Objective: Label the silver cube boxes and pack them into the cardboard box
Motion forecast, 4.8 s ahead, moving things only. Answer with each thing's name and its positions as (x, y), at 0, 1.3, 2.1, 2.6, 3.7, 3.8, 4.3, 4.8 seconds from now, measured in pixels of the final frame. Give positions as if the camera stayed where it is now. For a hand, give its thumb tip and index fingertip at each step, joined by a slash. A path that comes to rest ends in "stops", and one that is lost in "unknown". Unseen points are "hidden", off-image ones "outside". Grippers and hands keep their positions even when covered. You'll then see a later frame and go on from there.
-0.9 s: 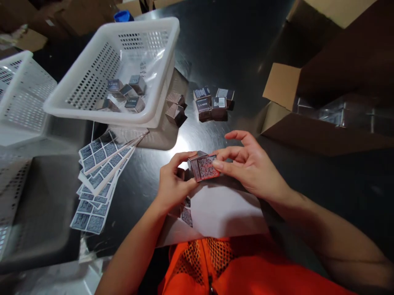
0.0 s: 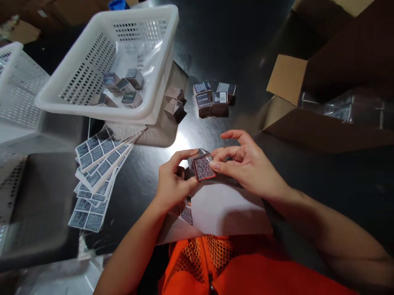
silver cube box: (202, 166) (207, 185) outside outside hidden hidden hidden hidden
white label backing sheet: (220, 211) (226, 227) (224, 202) (221, 203) (194, 186) (203, 191) (193, 185) (206, 200)
dark printed label: (204, 168) (207, 189) hidden hidden hidden hidden hidden hidden
dark printed label: hidden hidden hidden hidden (175, 170) (178, 167) (166, 197) (214, 65)
left hand: (201, 174)/(197, 154) (211, 191)/(198, 162) (197, 173)/(184, 150) (191, 174)/(183, 152) (151, 142)/(158, 137) (152, 142)/(162, 140) (147, 142)/(149, 141) (148, 147)/(161, 147)
right hand: (209, 164)/(221, 140) (219, 202)/(203, 145) outside outside/(385, 63) (180, 172)/(172, 157) (184, 168)/(180, 162) (171, 196)/(176, 199) (225, 98)/(212, 76)

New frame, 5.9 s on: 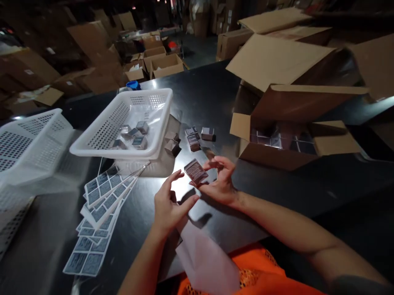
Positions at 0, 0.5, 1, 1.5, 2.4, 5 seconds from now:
silver cube box: (196, 172) (188, 179) (196, 188) (197, 188) (194, 186) hidden
white label backing sheet: (203, 256) (202, 247) (203, 247) (203, 246) (201, 244) hidden
dark printed label: (208, 165) (194, 164) (198, 184) (196, 186) (194, 185) hidden
left hand: (195, 193)/(181, 172) (190, 187)/(180, 171) (195, 195)/(191, 178) (194, 195)/(190, 177) (195, 193)/(187, 177) unknown
right hand: (192, 181)/(213, 160) (197, 187)/(199, 166) (201, 182)/(196, 157) (199, 183)/(201, 163) (198, 181)/(208, 160) (202, 196)/(198, 188)

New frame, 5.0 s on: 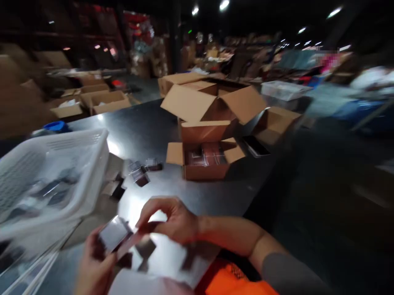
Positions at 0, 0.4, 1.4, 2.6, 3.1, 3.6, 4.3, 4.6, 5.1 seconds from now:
silver cube box: hidden (130, 237) (136, 231) (136, 247) (157, 237) (182, 165) hidden hidden hidden
white label backing sheet: hidden outside outside outside (155, 293) (157, 292) (148, 248) (145, 234) (140, 242)
dark printed label: (129, 243) (139, 228) (134, 233) (139, 251) hidden hidden hidden hidden hidden
right hand: (134, 241)/(133, 232) (140, 218)/(144, 191) (132, 225)/(146, 197) (141, 255)/(132, 216) (162, 259)/(143, 233) (177, 171)/(178, 158) (152, 233)/(143, 194) (132, 248)/(122, 233) (110, 243)/(103, 236)

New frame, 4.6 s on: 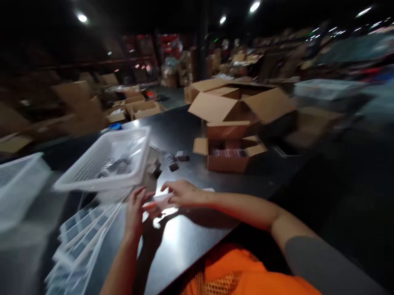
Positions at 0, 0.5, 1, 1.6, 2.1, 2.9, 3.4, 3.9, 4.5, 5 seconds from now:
silver cube box: (172, 163) (172, 163) (172, 163) (161, 185) (159, 206) (165, 208) (165, 209) (166, 209) (160, 205) (129, 201)
white label backing sheet: (175, 199) (172, 203) (163, 209) (165, 265) (158, 260) (161, 257) (160, 256) (161, 253) (163, 253) (162, 219)
dark printed label: hidden (153, 206) (155, 193) (162, 179) (168, 173) (161, 203) (160, 203) (160, 204) (157, 201) (128, 199)
dark printed label: hidden (155, 217) (150, 225) hidden hidden hidden hidden hidden hidden hidden
right hand: (167, 205)/(161, 196) (153, 200)/(149, 195) (156, 200)/(156, 199) (155, 184)/(166, 164) (163, 183)/(169, 174) (162, 198)/(167, 181) (162, 199)/(167, 182) (162, 199)/(167, 182) (162, 198)/(169, 181) (163, 218)/(156, 207)

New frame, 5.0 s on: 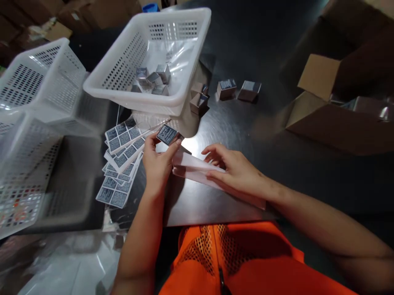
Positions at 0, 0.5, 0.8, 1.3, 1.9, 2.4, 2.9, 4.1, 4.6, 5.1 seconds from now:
silver cube box: (168, 136) (180, 138) (188, 144) (188, 144) (209, 156) (220, 160) (221, 161) (219, 161) (220, 166) (255, 166)
white label backing sheet: (206, 175) (232, 172) (240, 171) (238, 178) (229, 212) (223, 207) (222, 206) (223, 207) (215, 216) (225, 213)
dark printed label: (167, 134) (180, 136) (187, 142) (189, 142) hidden hidden hidden hidden hidden hidden
dark printed label: hidden hidden hidden hidden (248, 146) (223, 165) (223, 164) (222, 164) (221, 174) hidden
left hand: (180, 142)/(165, 134) (189, 143)/(174, 137) (197, 149)/(184, 142) (197, 151)/(186, 140) (204, 170)/(199, 148) (207, 176)/(207, 154) (208, 177)/(207, 155) (209, 177)/(207, 156) (211, 180)/(211, 158) (200, 163)/(194, 146)
right hand: (207, 172)/(201, 158) (193, 173)/(190, 167) (192, 170)/(197, 174) (190, 189)/(191, 193) (249, 145)/(258, 139) (226, 164)/(235, 138) (226, 167)/(237, 138) (222, 165)/(235, 141) (228, 177)/(217, 138) (236, 176)/(230, 146)

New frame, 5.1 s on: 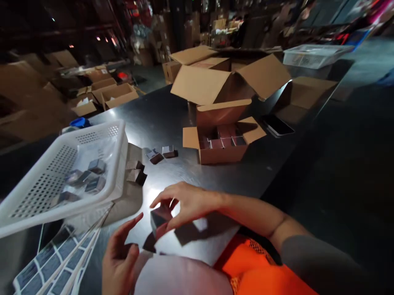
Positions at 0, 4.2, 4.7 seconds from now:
right hand: (163, 233)/(149, 212) (152, 211)/(146, 207) (97, 215)/(86, 197)

